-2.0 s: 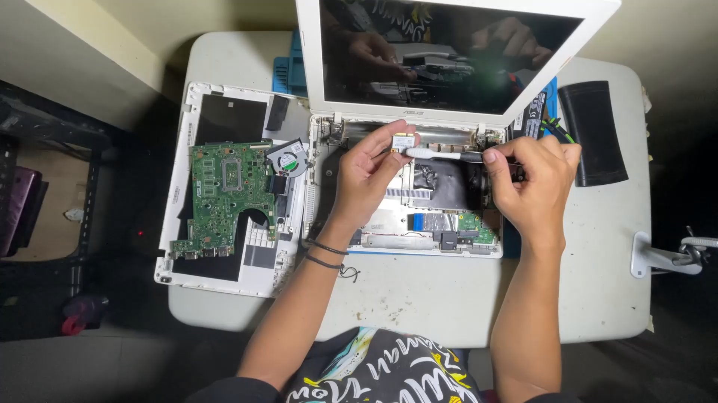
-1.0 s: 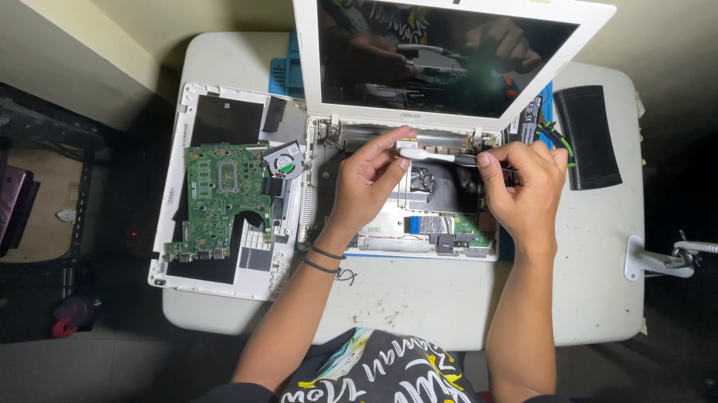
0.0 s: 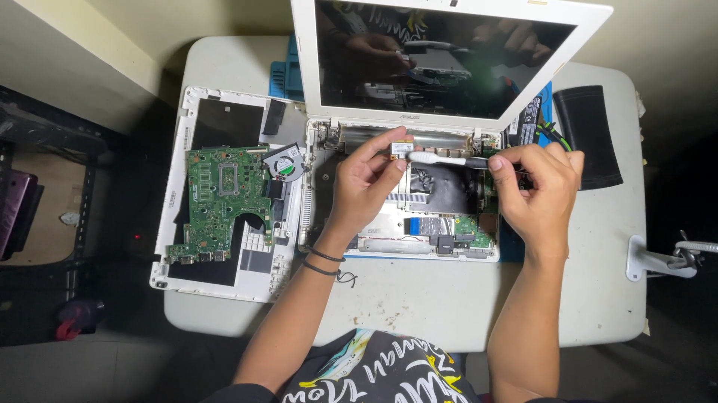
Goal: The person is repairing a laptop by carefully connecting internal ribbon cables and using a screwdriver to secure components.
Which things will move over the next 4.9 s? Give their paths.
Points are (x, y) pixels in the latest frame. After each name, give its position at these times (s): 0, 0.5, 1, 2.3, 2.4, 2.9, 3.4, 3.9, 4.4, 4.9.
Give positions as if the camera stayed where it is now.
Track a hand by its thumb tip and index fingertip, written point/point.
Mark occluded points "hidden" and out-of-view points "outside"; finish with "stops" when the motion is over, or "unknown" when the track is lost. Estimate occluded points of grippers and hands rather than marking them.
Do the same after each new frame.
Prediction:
black and white toothbrush: (476, 162) (482, 157) (459, 161) (468, 167) (462, 168) (476, 165) (464, 168) (438, 169) (431, 177) (427, 177)
small wireless card with white label: (402, 148) (401, 150) (402, 149) (395, 163) (396, 164) (399, 162) (402, 155) (410, 155) (416, 168) (452, 200)
left hand: (404, 164)/(402, 130) (405, 165)/(403, 128) (400, 164)/(392, 125) (397, 163)/(399, 159) (401, 165)/(400, 156) (402, 165)/(398, 161) (403, 165)/(394, 146) (408, 168)/(408, 137) (403, 168)/(426, 143) (441, 200)/(461, 158)
right hand: (493, 156)/(497, 170) (501, 151)/(506, 167) (473, 155)/(480, 167) (486, 160)/(494, 181) (478, 160)/(486, 174) (492, 157)/(500, 173) (475, 162)/(484, 175) (439, 164)/(451, 170) (437, 161)/(438, 161) (459, 193)/(455, 186)

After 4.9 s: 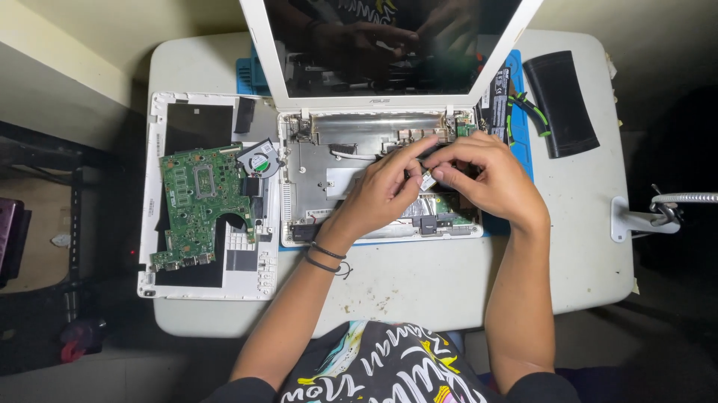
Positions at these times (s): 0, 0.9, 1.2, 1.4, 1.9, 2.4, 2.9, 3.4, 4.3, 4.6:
small wireless card with white label: (427, 179) (456, 196) (465, 202) (458, 201) (453, 195) (448, 207) stops
left hand: (417, 181)/(431, 136) (433, 202)/(447, 182) (431, 196)/(459, 183) (432, 199)/(459, 184) (430, 202)/(457, 169) (429, 191)/(449, 178) (428, 197)/(441, 200) (437, 219)/(441, 202) stops
right hand: (433, 171)/(428, 165) (461, 194)/(461, 195) (474, 198)/(482, 202) (463, 197)/(476, 204) (457, 191)/(458, 190) (451, 201)/(459, 201) (448, 203)/(461, 203) (447, 205)/(459, 204) (457, 189)/(462, 187) (461, 165)/(465, 164)

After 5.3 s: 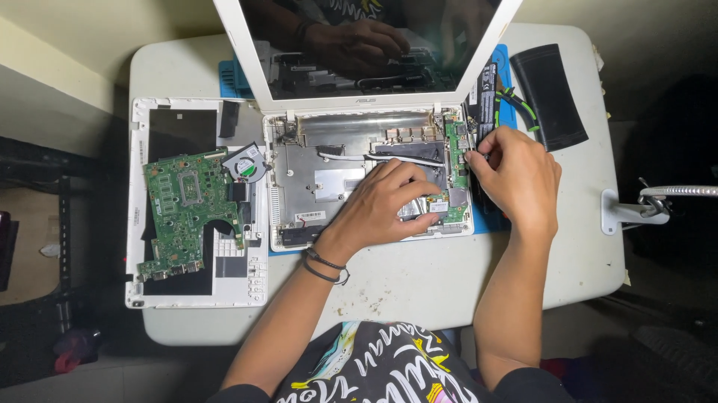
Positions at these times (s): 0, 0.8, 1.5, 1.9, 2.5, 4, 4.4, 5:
black precision screwdriver with blue cap: hidden (475, 151) (426, 163) (429, 147) (444, 137) (492, 135) stops
left hand: (435, 215)/(436, 194) (440, 199)/(447, 172) (410, 159)/(410, 156) (384, 145)/(391, 133) (376, 145)/(353, 120) (379, 149)/(366, 146) (382, 151)/(370, 148) (386, 153)/(387, 137)
right hand: (473, 157)/(483, 157) (483, 161)/(481, 160) (432, 169)/(424, 160) (442, 155)/(448, 137) (470, 138)/(474, 131) (544, 123)/(540, 124) stops

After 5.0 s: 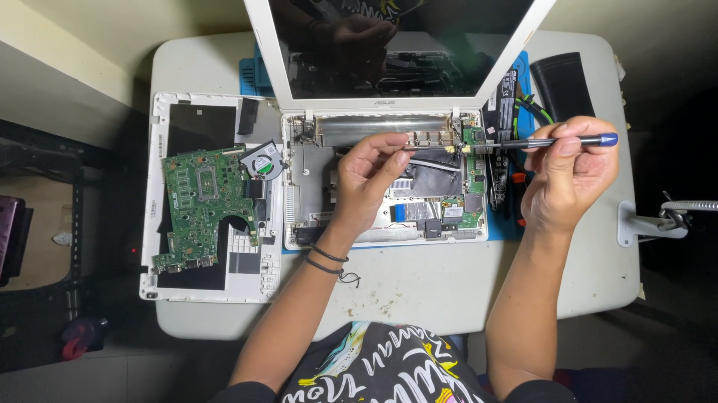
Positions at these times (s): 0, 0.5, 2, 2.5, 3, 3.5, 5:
black precision screwdriver with blue cap: (514, 144) (522, 147) (528, 154) (547, 165) (538, 180) (521, 182) (512, 178)
left hand: (404, 157)/(406, 140) (413, 163)/(411, 152) (420, 166)/(420, 162) (428, 179)/(432, 172) (438, 207)/(446, 206) stops
right hand: (567, 135)/(563, 136) (576, 137)/(569, 137) (571, 140)/(570, 143) (600, 147)/(597, 151) (570, 152)/(571, 160) (546, 154)/(546, 165) (508, 176)/(523, 155)

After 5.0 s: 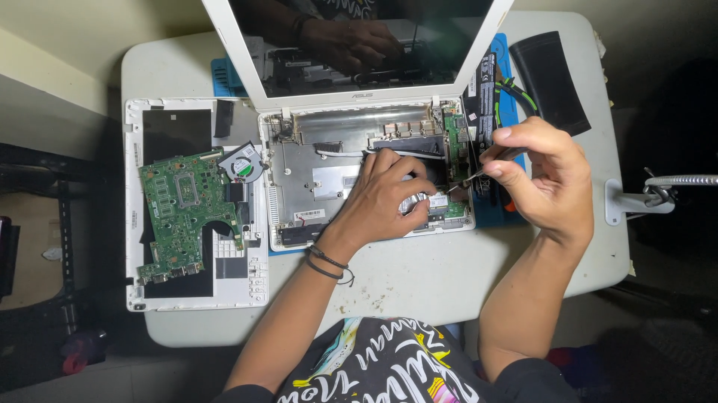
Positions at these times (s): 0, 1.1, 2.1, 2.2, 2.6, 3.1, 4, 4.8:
right hand: (491, 161)/(504, 139) (510, 153)/(509, 135) (484, 147)/(484, 138) (482, 143)/(485, 138) (520, 142)/(511, 132) (523, 156)/(510, 152) (488, 155)/(501, 152) (512, 153)/(493, 139)

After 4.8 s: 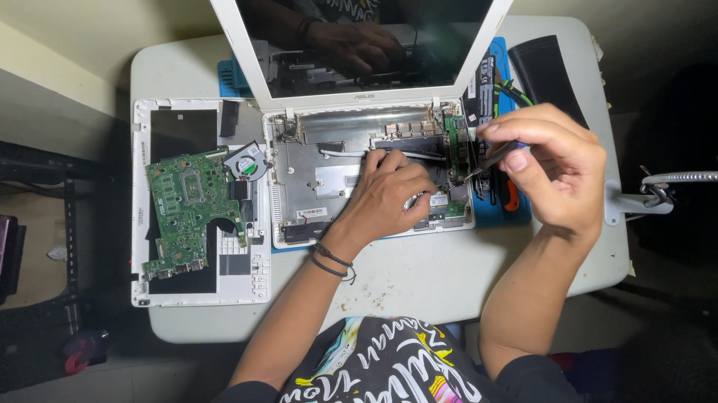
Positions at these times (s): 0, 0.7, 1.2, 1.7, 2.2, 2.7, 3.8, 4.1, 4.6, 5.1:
black precision screwdriver with blue cap: (486, 165) (488, 169) (492, 161) (489, 158) (491, 164) (493, 159) (495, 165) (495, 166) (518, 137) (519, 130)
left hand: (425, 192)/(430, 194) (425, 192)/(430, 196) (427, 194)/(431, 196) (426, 194)/(430, 196) (426, 192)/(432, 194) (426, 193)/(432, 195) (424, 193)/(430, 197) (424, 193)/(430, 195) (423, 187)/(417, 172) (416, 174)/(414, 169)
right hand: (509, 150)/(491, 137) (485, 155)/(486, 153) (521, 140)/(496, 133) (491, 134)/(484, 118) (500, 152)/(498, 132) (507, 147)/(505, 118) (514, 154)/(511, 135) (517, 152)/(516, 134) (564, 119)/(606, 95) (567, 112)/(610, 88)

